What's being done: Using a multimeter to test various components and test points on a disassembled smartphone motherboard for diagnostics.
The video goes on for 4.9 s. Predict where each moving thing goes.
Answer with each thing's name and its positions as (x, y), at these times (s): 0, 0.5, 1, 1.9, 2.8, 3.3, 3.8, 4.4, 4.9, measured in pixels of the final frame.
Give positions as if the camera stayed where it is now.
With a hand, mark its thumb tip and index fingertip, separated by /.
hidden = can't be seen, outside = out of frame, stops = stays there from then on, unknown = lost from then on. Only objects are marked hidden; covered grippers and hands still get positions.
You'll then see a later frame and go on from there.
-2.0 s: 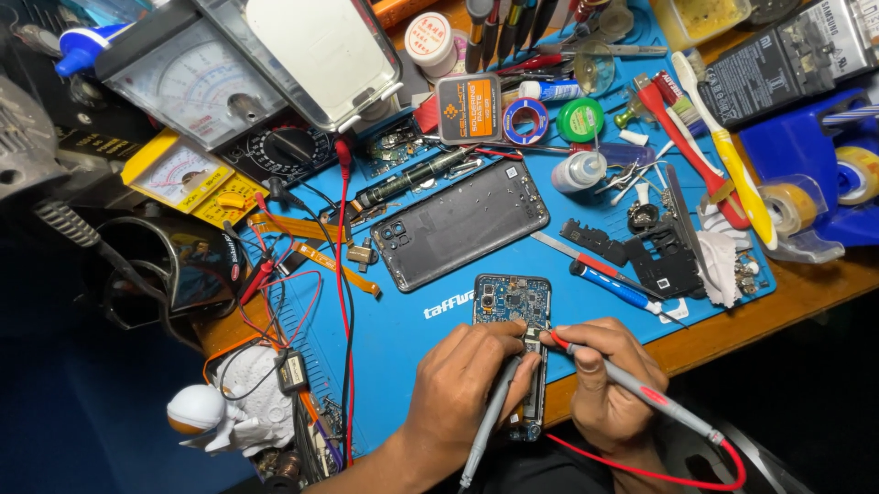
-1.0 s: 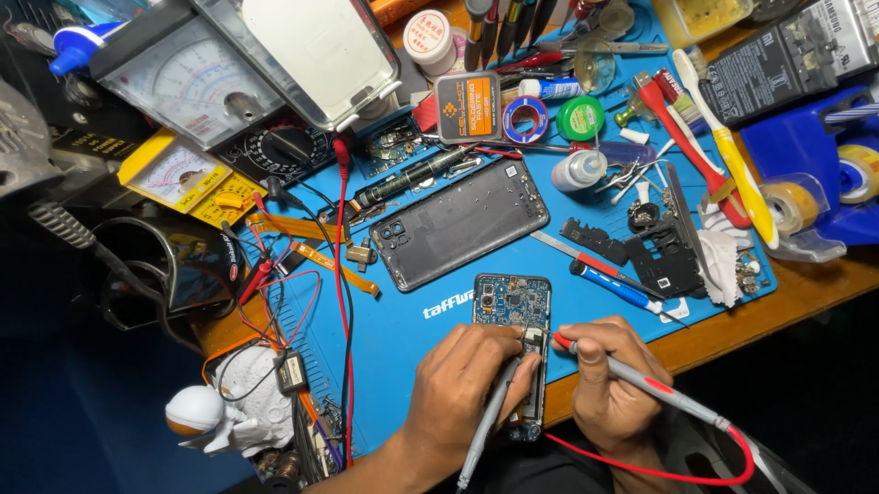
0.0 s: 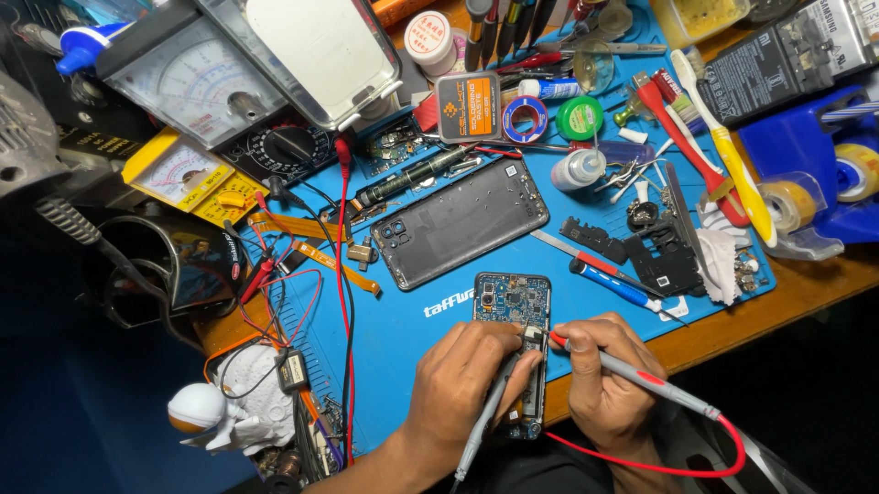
left hand: (539, 355)/(517, 352) (540, 356)/(520, 352) (541, 356)/(521, 350) (540, 356)/(519, 349) (540, 356)/(519, 349) (537, 354)/(510, 357) (549, 342)/(529, 325) (553, 365)/(533, 354) (554, 362)/(534, 349)

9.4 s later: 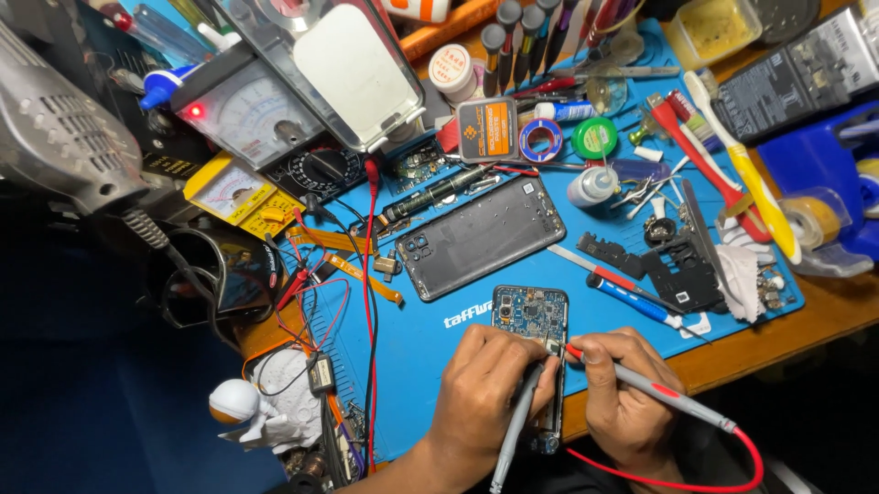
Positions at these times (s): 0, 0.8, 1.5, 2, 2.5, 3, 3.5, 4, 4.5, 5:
grey multimeter probe with red tip and red lead: (650, 387) (666, 370) (666, 366) (667, 367) (666, 368) (661, 373) (649, 387) stops
grey multimeter probe with black lead: (516, 423) (535, 405) (537, 401) (535, 398) (534, 398) (529, 404) (513, 428) stops
right hand: (590, 342)/(575, 347) (612, 326)/(590, 331) (611, 323)/(589, 326) (610, 325)/(588, 329) (610, 327)/(587, 330) (607, 329)/(583, 335) (591, 348)/(572, 349) (593, 344)/(576, 346) stops

